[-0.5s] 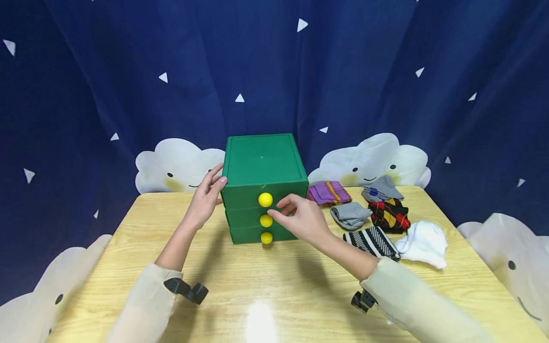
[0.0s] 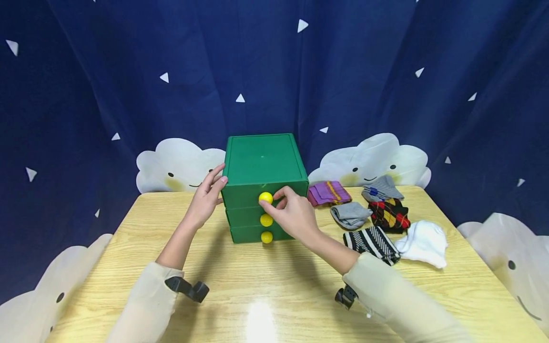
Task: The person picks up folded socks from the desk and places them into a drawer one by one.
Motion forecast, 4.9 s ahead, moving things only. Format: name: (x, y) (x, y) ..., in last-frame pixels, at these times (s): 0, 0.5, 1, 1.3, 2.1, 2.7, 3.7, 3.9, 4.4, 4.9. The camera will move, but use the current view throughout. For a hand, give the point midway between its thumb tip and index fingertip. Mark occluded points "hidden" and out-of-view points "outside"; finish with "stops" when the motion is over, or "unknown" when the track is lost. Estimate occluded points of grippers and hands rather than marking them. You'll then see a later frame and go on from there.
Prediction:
green drawer with yellow knob: (265, 194) (265, 194) (265, 202) (265, 210) (266, 232) stops
right hand: (270, 202) (264, 200) (265, 209) (266, 221) (266, 247) (266, 252) (303, 227) (327, 208) (364, 190) (401, 198)

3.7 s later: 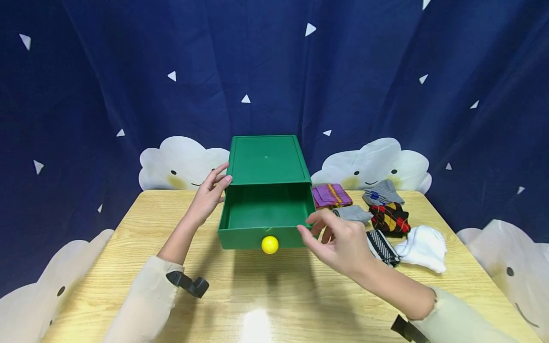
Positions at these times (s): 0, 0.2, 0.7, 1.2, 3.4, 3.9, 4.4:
folded white socks: (423, 248) (423, 248) (423, 248) (423, 248) hidden hidden (431, 232)
right hand: (307, 227) (331, 209) (366, 193) (403, 201) unknown

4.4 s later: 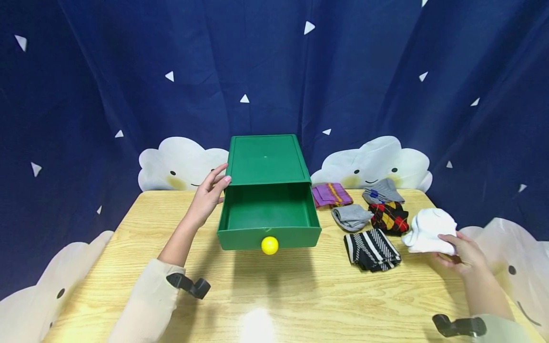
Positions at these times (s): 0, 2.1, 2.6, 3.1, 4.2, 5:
folded white socks: (431, 232) hidden hidden (350, 200) (308, 211) (283, 210)

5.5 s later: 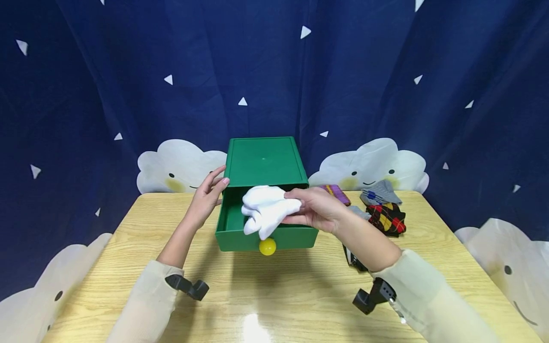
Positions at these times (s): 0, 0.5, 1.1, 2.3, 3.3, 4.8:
folded white socks: (268, 210) (261, 208) (256, 207) (248, 207) stops
right hand: (284, 199) (278, 198) (271, 195) (266, 202) (265, 201) (322, 190)

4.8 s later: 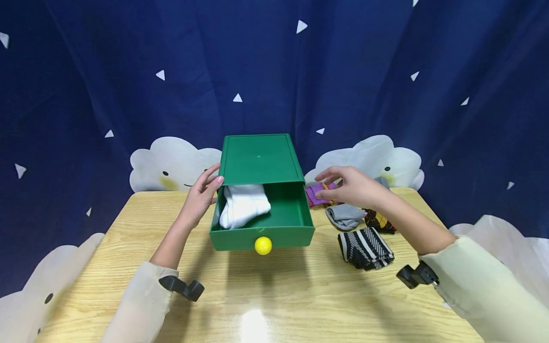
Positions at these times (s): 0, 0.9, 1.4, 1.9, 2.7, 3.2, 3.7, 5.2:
black and white striped socks: (365, 248) (365, 248) (365, 248) (365, 248) (365, 248) (364, 246) (368, 241) (359, 199)
right hand: (319, 189) (357, 221) (366, 231) (367, 236) (371, 237) (370, 232) (376, 228) (364, 188)

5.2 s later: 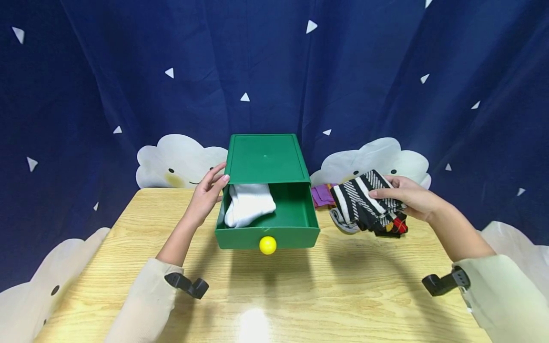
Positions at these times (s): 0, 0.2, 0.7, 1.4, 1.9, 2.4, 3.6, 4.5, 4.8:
black and white striped socks: (365, 201) (360, 198) (343, 192) (314, 190) (294, 193) (287, 193) (279, 207) stops
right hand: (370, 191) (365, 189) (347, 182) (319, 178) (298, 180) (290, 181) (279, 206) (285, 196) (284, 195)

